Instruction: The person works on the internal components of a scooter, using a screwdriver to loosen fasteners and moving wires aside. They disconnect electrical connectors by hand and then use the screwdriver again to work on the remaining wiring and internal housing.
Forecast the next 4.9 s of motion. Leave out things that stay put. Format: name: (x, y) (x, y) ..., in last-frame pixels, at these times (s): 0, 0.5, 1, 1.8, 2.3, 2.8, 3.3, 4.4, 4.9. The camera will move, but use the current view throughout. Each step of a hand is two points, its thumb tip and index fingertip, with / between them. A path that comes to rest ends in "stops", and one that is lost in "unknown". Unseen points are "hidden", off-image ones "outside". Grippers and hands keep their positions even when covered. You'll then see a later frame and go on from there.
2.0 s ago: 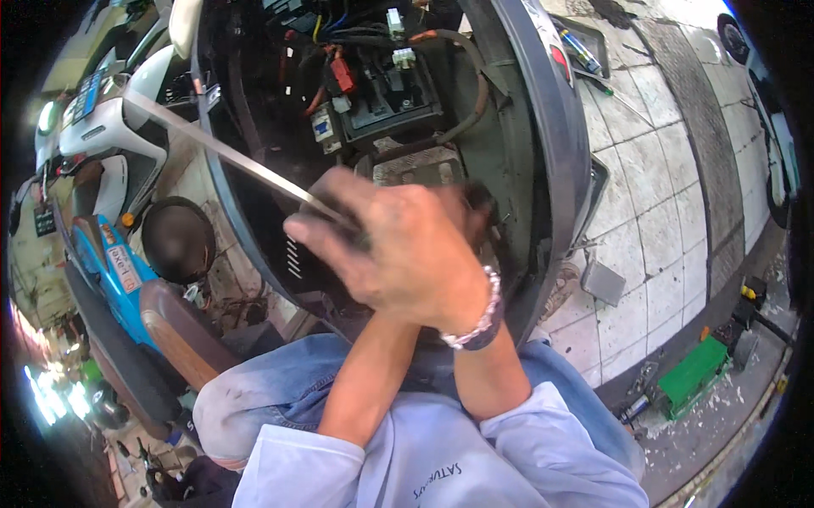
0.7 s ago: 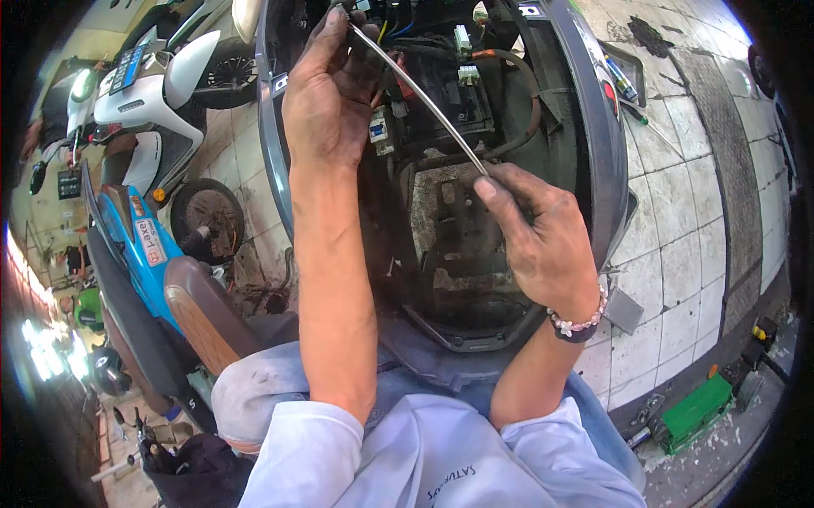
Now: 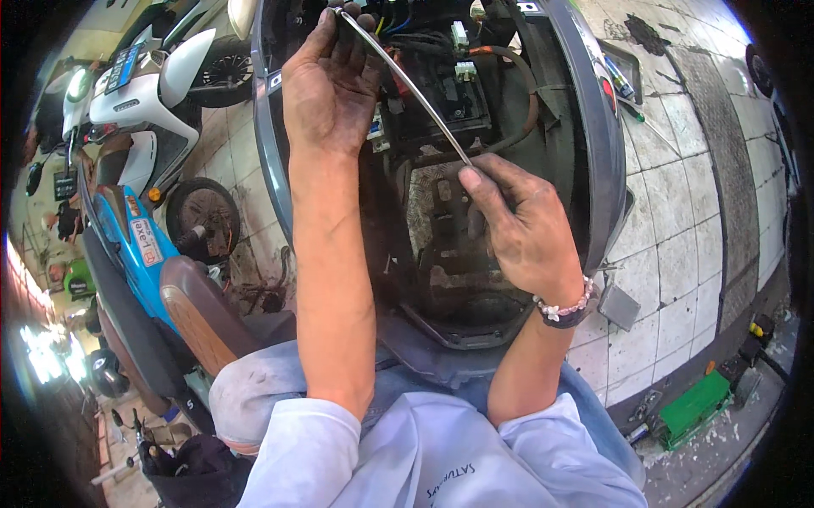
long screwdriver with green and black handle: (452, 140) (426, 126) (420, 119) (410, 117) (426, 119) (298, 196) (322, 221) (419, 6) outside
black-sleeved cable bundle with yellow and blue wires: (388, 36) (388, 36) (388, 36) (388, 36) (388, 36) (388, 36) (388, 36) (363, 34) (377, 30)
left hand: (318, 18)/(337, 6) (381, 14)/(387, 15) (391, 6)/(397, 12) (389, 2)/(389, 5) (379, 16)/(379, 14) (498, 130)/(482, 130) (509, 230)/(508, 224) (380, 18)/(366, 23) (391, 20)/(376, 27)
right hand: (472, 173)/(472, 167) (430, 152)/(420, 180) (419, 137)/(408, 165) (419, 128)/(393, 153) (428, 130)/(402, 156) (351, 230)/(372, 220) (345, 258)/(366, 247) (393, 29)/(398, 11) (426, 13)/(432, 9)

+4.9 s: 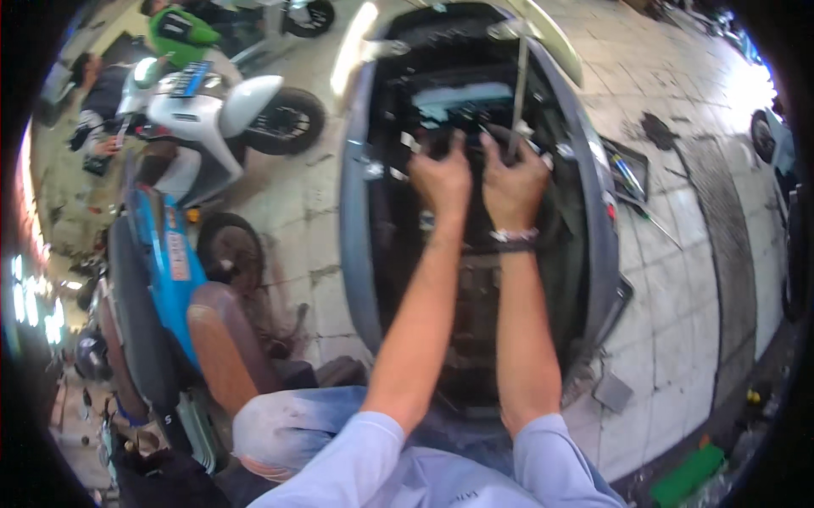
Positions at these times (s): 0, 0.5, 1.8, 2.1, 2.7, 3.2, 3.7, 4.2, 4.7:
long screwdriver with green and black handle: (516, 124) (509, 135) (510, 110) (519, 116) (502, 129) (458, 104) (464, 106) (490, 111) (493, 117)
black-sleeved cable bundle with yellow and blue wires: (448, 137) (456, 144) (446, 149) (451, 148) (478, 166) (469, 161) (458, 156) (476, 160) (459, 164)
left hand: (459, 129)/(444, 131) (461, 132)/(446, 129) (464, 142)/(448, 139) (467, 136)/(451, 131) (482, 151)/(472, 144) (504, 162)/(479, 137) (479, 153)/(443, 122) (485, 156)/(470, 137) (467, 154)/(458, 144)
right hand: (491, 134)/(495, 130) (483, 136)/(486, 131) (484, 109)/(496, 112) (487, 115)/(500, 117) (483, 127)/(496, 125) (459, 125)/(467, 114) (456, 127)/(464, 115) (472, 118)/(485, 109) (478, 127)/(485, 117)

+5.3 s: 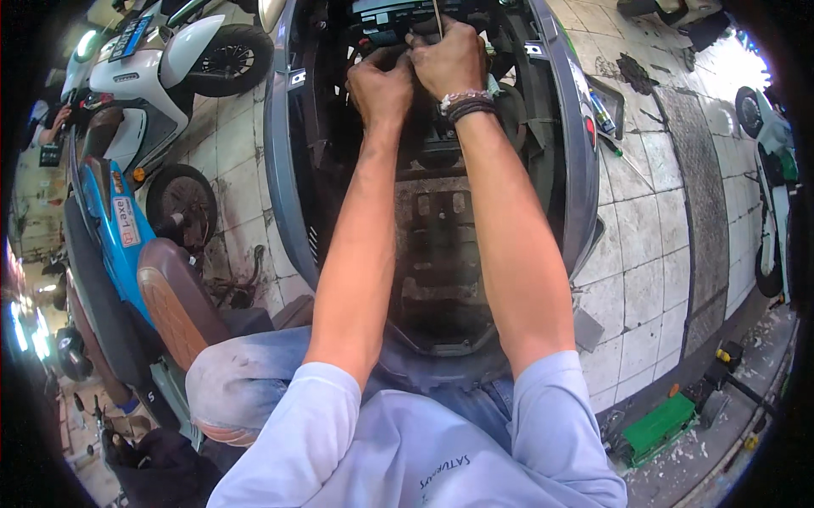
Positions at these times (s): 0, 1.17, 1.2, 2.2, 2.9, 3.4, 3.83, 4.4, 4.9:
long screwdriver with green and black handle: (439, 23) (420, 16) (418, 17) hidden hidden (433, 37) (441, 42) (431, 125) (423, 126)
black-sleeved cable bundle with yellow and blue wires: (392, 53) (373, 62) stops
left hand: (411, 47)/(396, 45) (396, 51)/(384, 51) (392, 52)/(380, 53) (406, 50)/(395, 46) (397, 52)/(389, 45) (400, 43)/(388, 47) stops
right hand: (413, 40)/(424, 31) (402, 50)/(412, 46) (398, 50)/(408, 47) (409, 42)/(412, 38) (409, 40)/(413, 36) (406, 34)/(413, 42) (411, 31)/(418, 46) (432, 142)/(432, 140) (427, 142)/(426, 124)

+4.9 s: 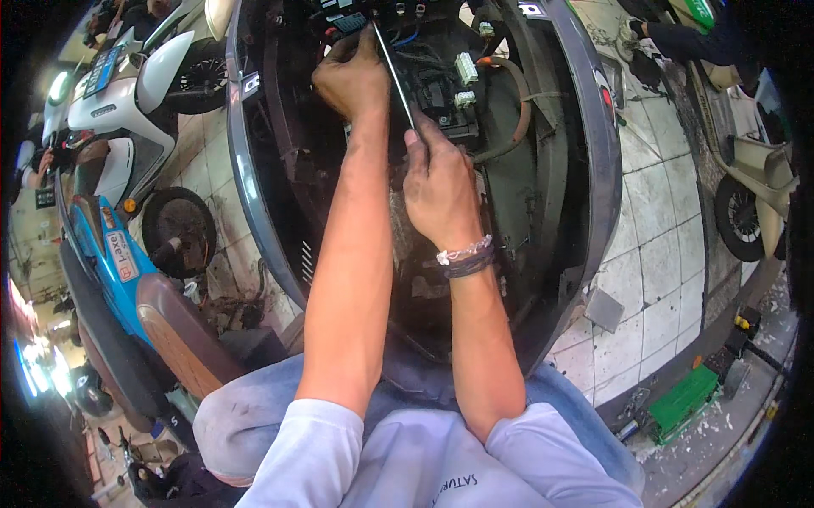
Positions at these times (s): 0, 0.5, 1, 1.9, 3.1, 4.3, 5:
long screwdriver with green and black handle: (410, 114) (413, 117) (430, 117) (454, 115) (439, 126) (437, 130) (441, 116)
black-sleeved cable bundle with yellow and blue wires: (346, 46) (347, 46) (385, 81) (405, 60) hidden (398, 59) (397, 41)
left hand: (370, 24)/(363, 29) (374, 23)/(365, 29) (400, 78)/(383, 74) (378, 67)/(369, 63) (391, 69)/(371, 63) (389, 71)/(369, 71) (405, 58)/(372, 63)
right hand: (417, 133)/(414, 112) (420, 137)/(420, 122) (432, 146)/(430, 155) (453, 145)/(450, 151) (438, 148)/(444, 150) (434, 154)/(441, 148) (432, 154)/(444, 146)

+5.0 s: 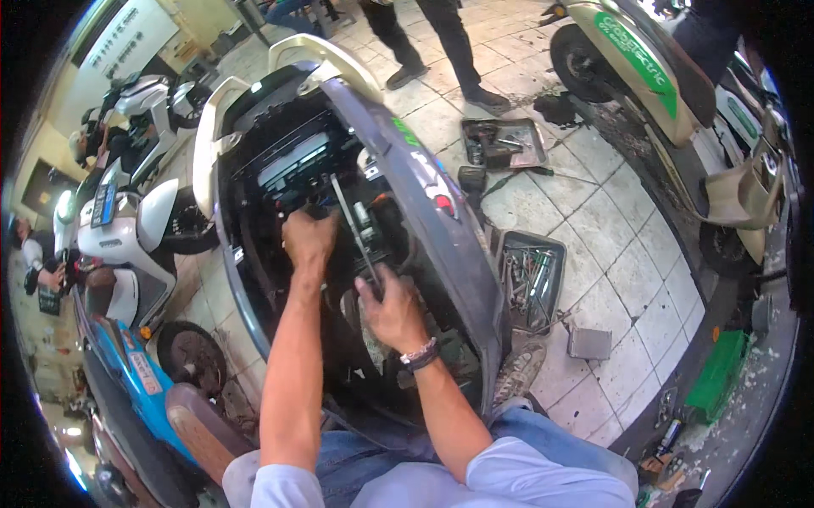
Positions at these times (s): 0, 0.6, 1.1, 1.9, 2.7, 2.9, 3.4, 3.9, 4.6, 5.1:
long screwdriver with green and black handle: (362, 249) (361, 259) (367, 266) (348, 267) (347, 270) (339, 259) (339, 254) (334, 251) (348, 281) (351, 279)
black-sleeved cable bundle with yellow and blue wires: (317, 210) (303, 210) (285, 214) (304, 219) (304, 219) (304, 219) hidden hidden (298, 207) (291, 221)
left hand: (335, 207)/(316, 215) (292, 199)/(306, 202) (306, 193)/(309, 194) (295, 203)/(306, 196) (306, 198)/(318, 192) (309, 189)/(317, 186) (302, 182)/(309, 180) (303, 179)/(314, 177) (311, 185)/(311, 184) (313, 191)/(323, 188)
right hand: (361, 277)/(373, 268) (359, 281)/(372, 267) (362, 283)/(374, 275) (365, 284)/(367, 279) (354, 286)/(354, 291) (347, 270)/(351, 274) (343, 265)/(347, 268) (337, 261)/(333, 272) (350, 317)/(361, 304) (397, 313)/(367, 345)

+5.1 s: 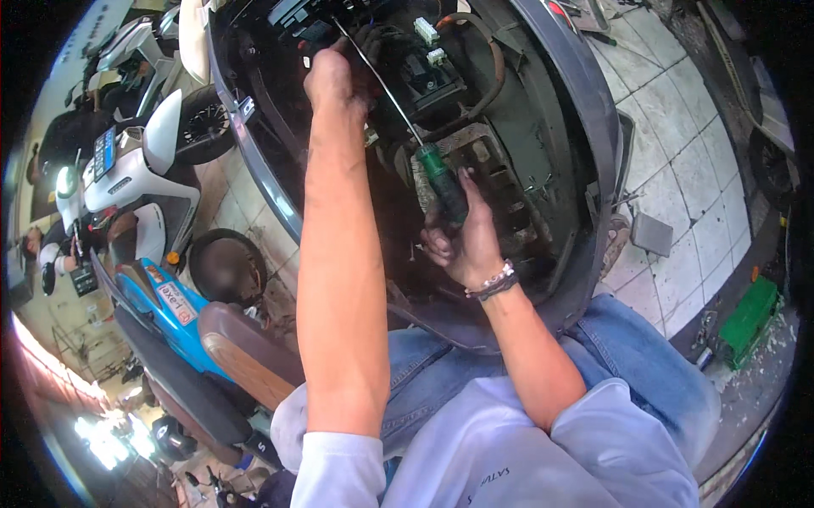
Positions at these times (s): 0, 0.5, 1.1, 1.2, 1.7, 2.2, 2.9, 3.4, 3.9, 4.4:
long screwdriver with green and black handle: (408, 124) (407, 123) (415, 116) (430, 111) (418, 119) (410, 118) (417, 117) (405, 121) (401, 125) (399, 127)
black-sleeved cable bundle with yellow and blue wires: (318, 48) (313, 47) (321, 43) (336, 40) (320, 45) (314, 44) (324, 48) (327, 47) (316, 42) (312, 42)
left hand: (343, 29)/(356, 25) (328, 30)/(323, 39) (340, 30)/(322, 42) (346, 29)/(325, 43) (333, 32)/(324, 38) (334, 27)/(316, 42) (339, 32)/(318, 43) (338, 36)/(325, 40) stops
right hand: (473, 166)/(436, 211) (440, 169)/(443, 164) (449, 159)/(453, 156) (454, 154)/(460, 146) (468, 146)/(446, 166) (462, 152)/(439, 171) (445, 157)/(440, 162) (456, 155)/(430, 179) (452, 156)/(426, 175) (435, 176)/(434, 183)

